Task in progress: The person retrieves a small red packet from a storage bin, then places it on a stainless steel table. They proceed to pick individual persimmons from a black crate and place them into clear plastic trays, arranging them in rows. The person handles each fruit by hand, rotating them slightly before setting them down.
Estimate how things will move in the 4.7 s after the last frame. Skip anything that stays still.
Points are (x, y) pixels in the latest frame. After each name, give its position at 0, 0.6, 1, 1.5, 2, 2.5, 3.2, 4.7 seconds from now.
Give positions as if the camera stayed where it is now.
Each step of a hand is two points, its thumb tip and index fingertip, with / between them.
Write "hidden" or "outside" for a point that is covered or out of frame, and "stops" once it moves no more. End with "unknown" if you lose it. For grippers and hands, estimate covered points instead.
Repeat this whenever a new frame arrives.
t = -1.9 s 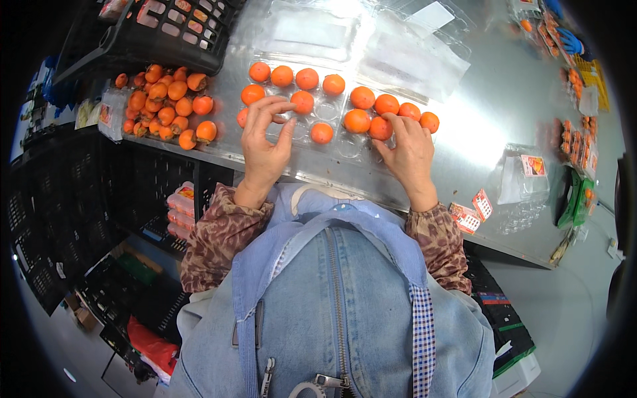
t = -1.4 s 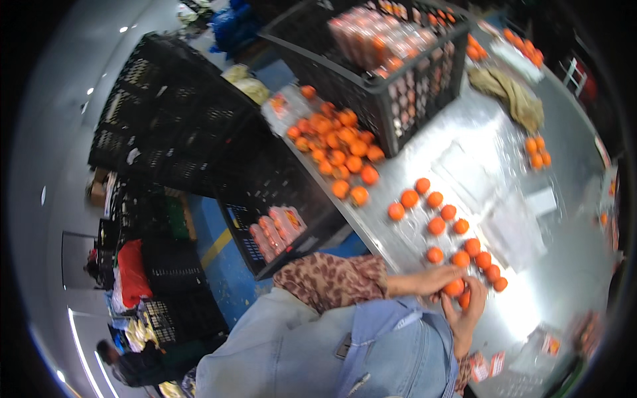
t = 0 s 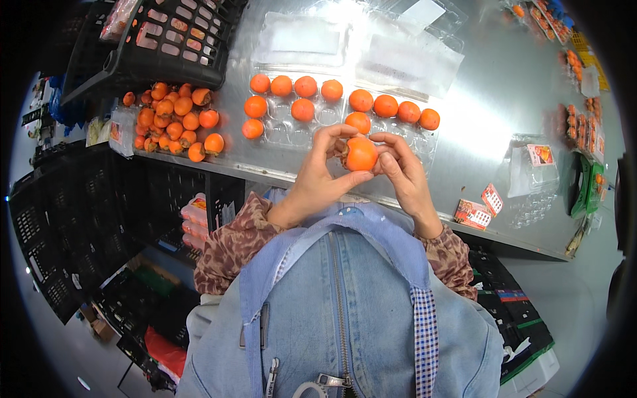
orange persimmon: (360, 154) (371, 157) (372, 160) (372, 157) (374, 154) (373, 155) (373, 153) (361, 155)
left hand: (368, 175)/(354, 131) (368, 179)/(360, 154) (368, 183)/(365, 164) (366, 171)/(358, 146) (358, 156)/(353, 151) (360, 159)/(356, 156) (359, 157)/(351, 139) (363, 158)/(359, 137)
right hand: (381, 156)/(371, 139) (379, 167)/(370, 139) (375, 152)/(362, 144) (369, 175)/(374, 138) (370, 172)/(378, 134) (366, 157)/(363, 137) (366, 173)/(378, 134) (356, 175)/(367, 136)

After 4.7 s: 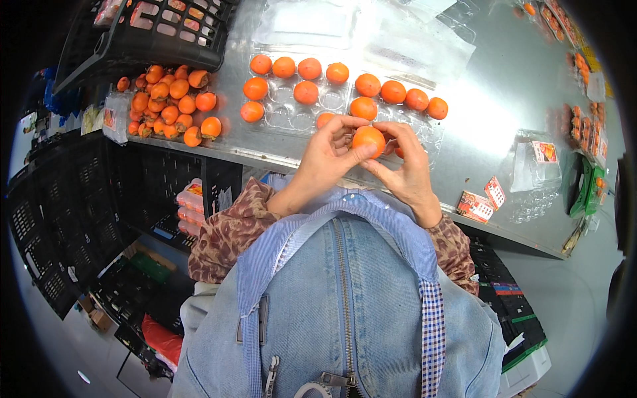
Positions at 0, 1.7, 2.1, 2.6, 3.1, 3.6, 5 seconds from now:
orange persimmon: (368, 142) (283, 90) stops
orange persimmon: (363, 108) (363, 108) (363, 108) (368, 111) (357, 116) (314, 132) (309, 117)
left hand: (370, 145)/(366, 123) (244, 116)/(246, 108) (246, 109)/(247, 101) (245, 101)/(246, 94) (277, 112)/(280, 97) (302, 121)/(330, 123) (309, 138)/(303, 94)
right hand: (361, 162)/(375, 123) (291, 102)/(286, 79) (292, 107)/(288, 81) (364, 119)/(385, 104) (345, 131)/(370, 101) (309, 121)/(307, 105) (332, 109)/(325, 104)

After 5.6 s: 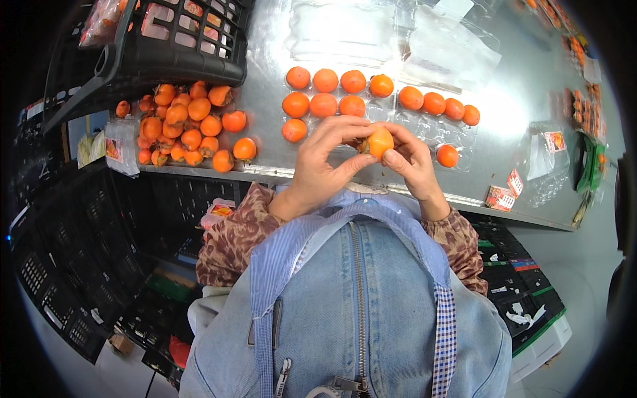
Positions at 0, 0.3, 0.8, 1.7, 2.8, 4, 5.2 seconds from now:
orange persimmon: (378, 143) (375, 146) (378, 143) (366, 142) (385, 117) (347, 139) (348, 140)
left hand: (371, 159)/(369, 130) (363, 143)/(361, 138) (365, 144)/(360, 127) (339, 121)/(375, 130) (335, 126)/(339, 109) (353, 141)/(365, 126) (354, 154)/(363, 124)
right hand: (383, 153)/(372, 127) (391, 146)/(365, 134) (380, 165)/(380, 122) (366, 167)/(383, 126) (387, 133)/(396, 105) (354, 157)/(361, 125) (359, 156)/(361, 124)

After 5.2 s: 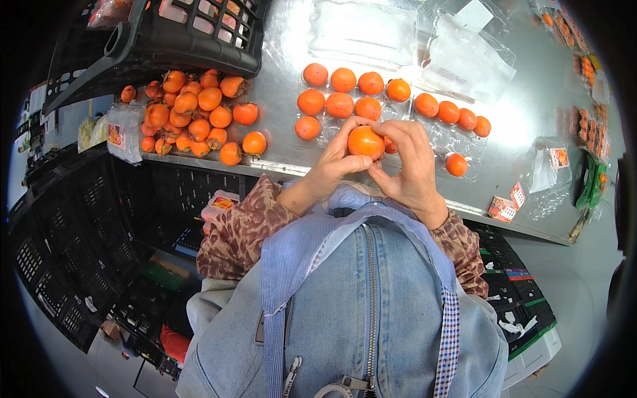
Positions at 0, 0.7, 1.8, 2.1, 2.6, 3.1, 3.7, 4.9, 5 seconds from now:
orange persimmon: (365, 143) (395, 115) (394, 116) (394, 116) (394, 116) (398, 117) (364, 136) (354, 130) (354, 129)
left hand: (370, 158)/(379, 127) (364, 129)/(367, 119) (362, 134)/(365, 129) (361, 134)/(365, 128) (359, 137)/(361, 129) (357, 134)/(360, 128) (367, 140)/(367, 113) (370, 143)/(364, 111) (365, 136)/(364, 113)
right hand: (373, 160)/(379, 129) (397, 129)/(404, 104) (436, 118)/(446, 95) (424, 120)/(433, 98) (397, 130)/(408, 107) (395, 129)/(408, 106) (369, 157)/(380, 124) (387, 139)/(387, 119) (386, 139)/(386, 120)

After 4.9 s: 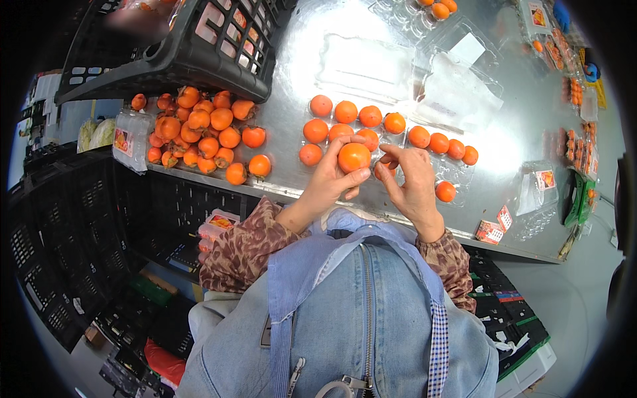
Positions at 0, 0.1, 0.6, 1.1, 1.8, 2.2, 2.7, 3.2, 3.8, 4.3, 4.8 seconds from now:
orange persimmon: (354, 158) (354, 157) (363, 167) (394, 146) stops
orange persimmon: (419, 136) (419, 136) (419, 136) (419, 136) (418, 136) (425, 146) (383, 174) (377, 168) (364, 150) (370, 155) (372, 156)
left hand: (367, 170)/(363, 142) (363, 164)/(362, 143) (371, 168)/(368, 167) (358, 156)/(358, 147) (363, 165)/(362, 155) (366, 165)/(371, 159) (381, 168)/(386, 167) (382, 189)/(375, 148) (339, 139)/(378, 150) (354, 148)/(380, 152) (361, 154)/(378, 150)
right hand: (382, 167)/(383, 149) (381, 167)/(382, 150) (367, 186)/(373, 153) (394, 160)/(401, 135) (420, 148)/(425, 127) (422, 157)/(425, 139) (385, 192)/(388, 158) (390, 180)/(388, 155) (396, 176)/(392, 163) (377, 175)/(385, 165) (378, 179)/(389, 169)

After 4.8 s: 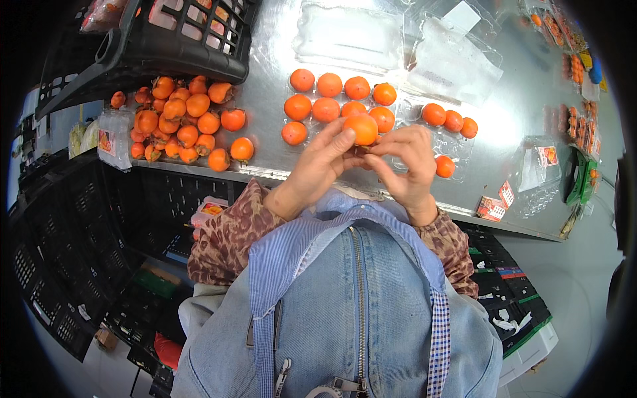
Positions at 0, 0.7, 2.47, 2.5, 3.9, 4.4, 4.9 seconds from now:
orange persimmon: (360, 130) (373, 140) (455, 168) (454, 167) hidden (468, 171) (468, 171)
orange persimmon: (469, 127) (469, 127) (469, 127) (469, 127) (445, 171) stops
left hand: (348, 129)/(367, 124) (365, 156)/(367, 119) (389, 170)/(392, 163) (390, 170)/(393, 164) (445, 175)/(436, 147) (435, 193)/(440, 181) (433, 182)/(435, 172)
right hand: (369, 156)/(379, 143) (380, 137)/(368, 132) (452, 177)/(463, 161) (452, 177)/(463, 161) (453, 179)/(441, 161) (444, 175)/(430, 163) (453, 167)/(430, 163)

